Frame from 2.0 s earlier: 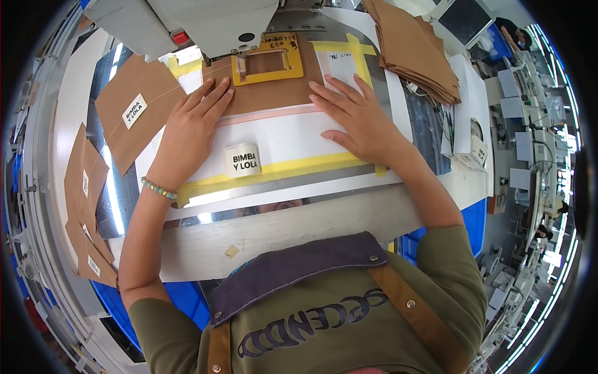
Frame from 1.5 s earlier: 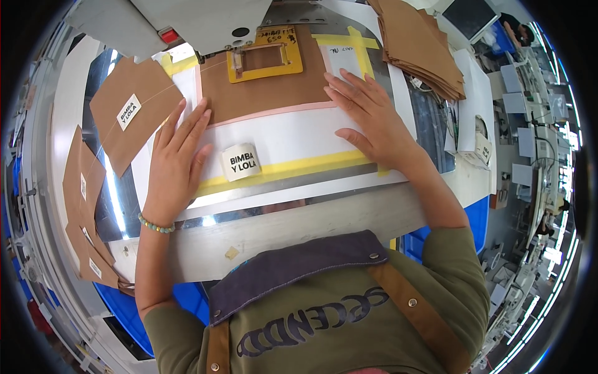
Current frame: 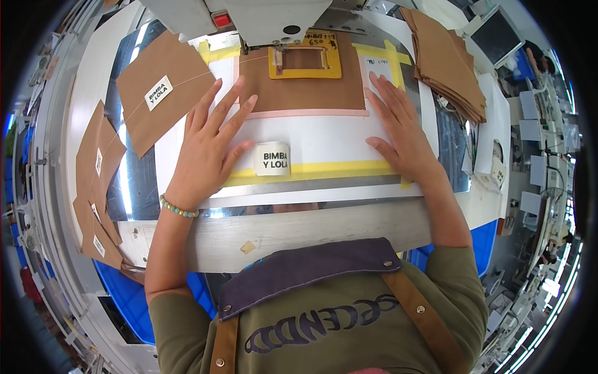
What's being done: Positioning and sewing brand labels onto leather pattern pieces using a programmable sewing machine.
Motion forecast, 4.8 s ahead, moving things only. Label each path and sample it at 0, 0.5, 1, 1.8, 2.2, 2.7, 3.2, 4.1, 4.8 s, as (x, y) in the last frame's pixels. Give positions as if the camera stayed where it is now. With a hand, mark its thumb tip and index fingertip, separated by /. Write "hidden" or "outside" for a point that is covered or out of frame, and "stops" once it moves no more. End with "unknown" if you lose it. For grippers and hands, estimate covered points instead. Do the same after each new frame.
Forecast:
stack of white brand labels: (496, 174) (496, 174) (496, 174) (495, 167) (496, 164) (497, 166) (507, 144) (261, 157) (263, 153)
left hand: (249, 140)/(250, 96) (237, 142)/(245, 105) (235, 140)/(244, 107) (215, 134)/(228, 108) (218, 134)/(229, 112) (222, 135)/(233, 112) (220, 144)/(230, 120) (266, 192)/(263, 119) (252, 168)/(270, 128)

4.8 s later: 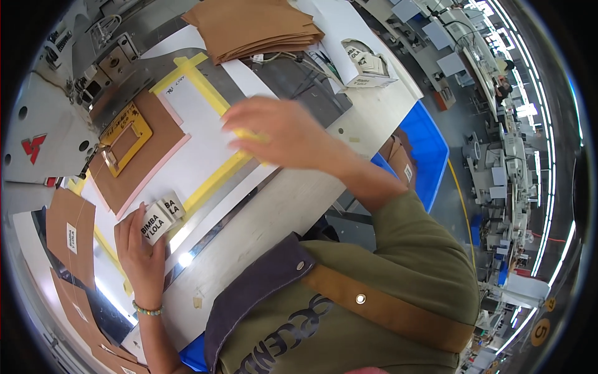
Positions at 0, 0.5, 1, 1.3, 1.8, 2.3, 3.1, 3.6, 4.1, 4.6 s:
stack of white brand labels: (154, 224) (153, 225) (153, 225) (167, 214) (161, 219) (162, 224) (155, 221) stops
stack of white brand labels: (365, 62) (360, 54) (361, 38) (219, 139) (169, 221) (167, 218) (132, 198) stops
white BIMBA Y LOLA label: hidden hidden hidden hidden hidden (171, 214) (124, 147) stops
left hand: (158, 239)/(140, 205) (153, 237)/(131, 209) (151, 244)/(130, 214) (173, 233)/(153, 198) (181, 239)/(143, 201) (182, 232)/(158, 206) (133, 192)/(118, 167) (141, 183)/(122, 156) (135, 181)/(121, 157) (120, 203)/(115, 181)
right hand: (236, 147)/(230, 133) (355, 47)/(361, 41) (365, 31)/(360, 23) (233, 123)/(220, 115) (182, 202)/(173, 191) (199, 218)/(187, 202) (134, 153)/(128, 142) (161, 155)/(144, 135) (148, 159)/(136, 143) (143, 159)/(131, 150)

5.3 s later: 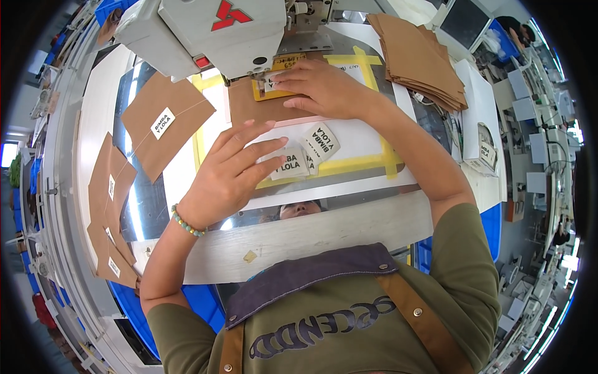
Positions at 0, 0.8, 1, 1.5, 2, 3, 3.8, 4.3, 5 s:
stack of white brand labels: (288, 164) (277, 157) (316, 171) stops
stack of white brand labels: (320, 142) (320, 142) (320, 142) (320, 142) (320, 142) (320, 142) (310, 134) (335, 145) (335, 145)
left hand: (259, 166)/(278, 159) (285, 203)/(297, 183) (299, 216)/(309, 205) (253, 126)/(264, 102) (263, 111)/(270, 90) (256, 96)/(260, 77) (225, 115)/(227, 84) (251, 110)/(245, 93) (249, 107)/(243, 104)
right hand: (286, 106)/(279, 89) (291, 162)/(264, 152) (279, 211)/(265, 194) (355, 102)/(353, 102) (350, 107)/(348, 102) (356, 92)/(354, 87) (336, 163)/(320, 138) (382, 111)/(373, 93) (420, 81)/(418, 74)

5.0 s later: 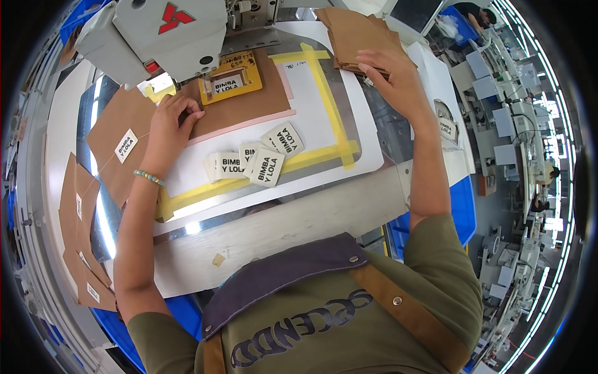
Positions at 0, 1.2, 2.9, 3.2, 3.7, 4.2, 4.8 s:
brown leather pattern piece: (234, 95) (214, 107) (141, 125) stops
brown leather pattern piece: (363, 37) (363, 37) (364, 39) (334, 47) (273, 74) (234, 94) (232, 98)
left hand: (199, 115)/(192, 112) (191, 121)/(185, 119) (239, 124)/(244, 108) (274, 111)/(282, 83) (238, 119)/(244, 111) (185, 147)/(194, 120) (196, 162)/(197, 129)
right hand: (364, 66)/(363, 60) (352, 63)/(355, 54) (357, 38)/(357, 37) (314, 74)/(312, 69) (320, 101)/(312, 93) (294, 125)/(282, 98) (299, 126)/(283, 97)

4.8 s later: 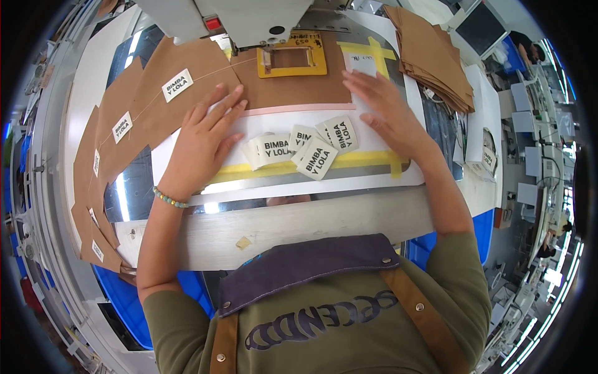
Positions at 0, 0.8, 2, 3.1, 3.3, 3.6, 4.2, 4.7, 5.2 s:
white BIMBA Y LOLA label: (340, 134) (340, 134) (340, 134) (327, 69) (295, 56) (281, 64) (287, 62) stops
left hand: (235, 135)/(243, 101) (229, 135)/(236, 102) (225, 131)/(230, 99) (228, 130)/(238, 100) (252, 126)/(267, 92) (270, 118)/(283, 79) (270, 105)/(278, 69) (334, 233)/(370, 197) outside
right hand: (356, 122)/(344, 87) (355, 134)/(342, 100) (363, 131)/(352, 124) (349, 80)/(345, 73) (315, 65)/(312, 60) (296, 77)/(295, 73) (305, 85)/(307, 68) (301, 82)/(289, 69) (296, 83)/(286, 70)

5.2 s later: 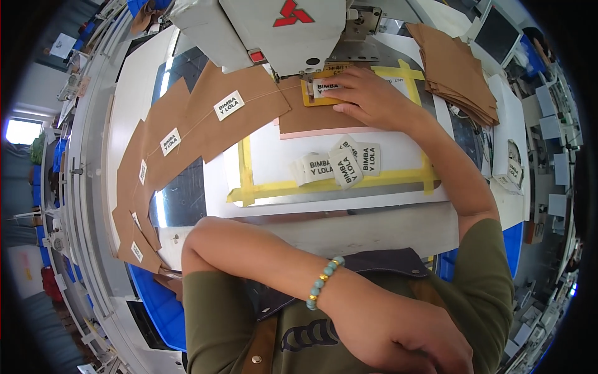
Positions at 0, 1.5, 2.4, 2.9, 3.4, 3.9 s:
brown leather pattern piece: (327, 105) (327, 105) (327, 105) (327, 105) (327, 105) (349, 100)
white BIMBA Y LOLA label: (327, 89) (312, 87) stops
left hand: outside (285, 114)/(295, 92) (292, 117)/(306, 96) (291, 104)/(302, 84) (239, 121)/(244, 89) (269, 120)/(274, 94)
right hand: (337, 107)/(326, 95) (404, 70)/(398, 62) (403, 73)/(397, 67) (398, 78)/(393, 71) (348, 109)/(345, 100) (357, 121)/(366, 112)

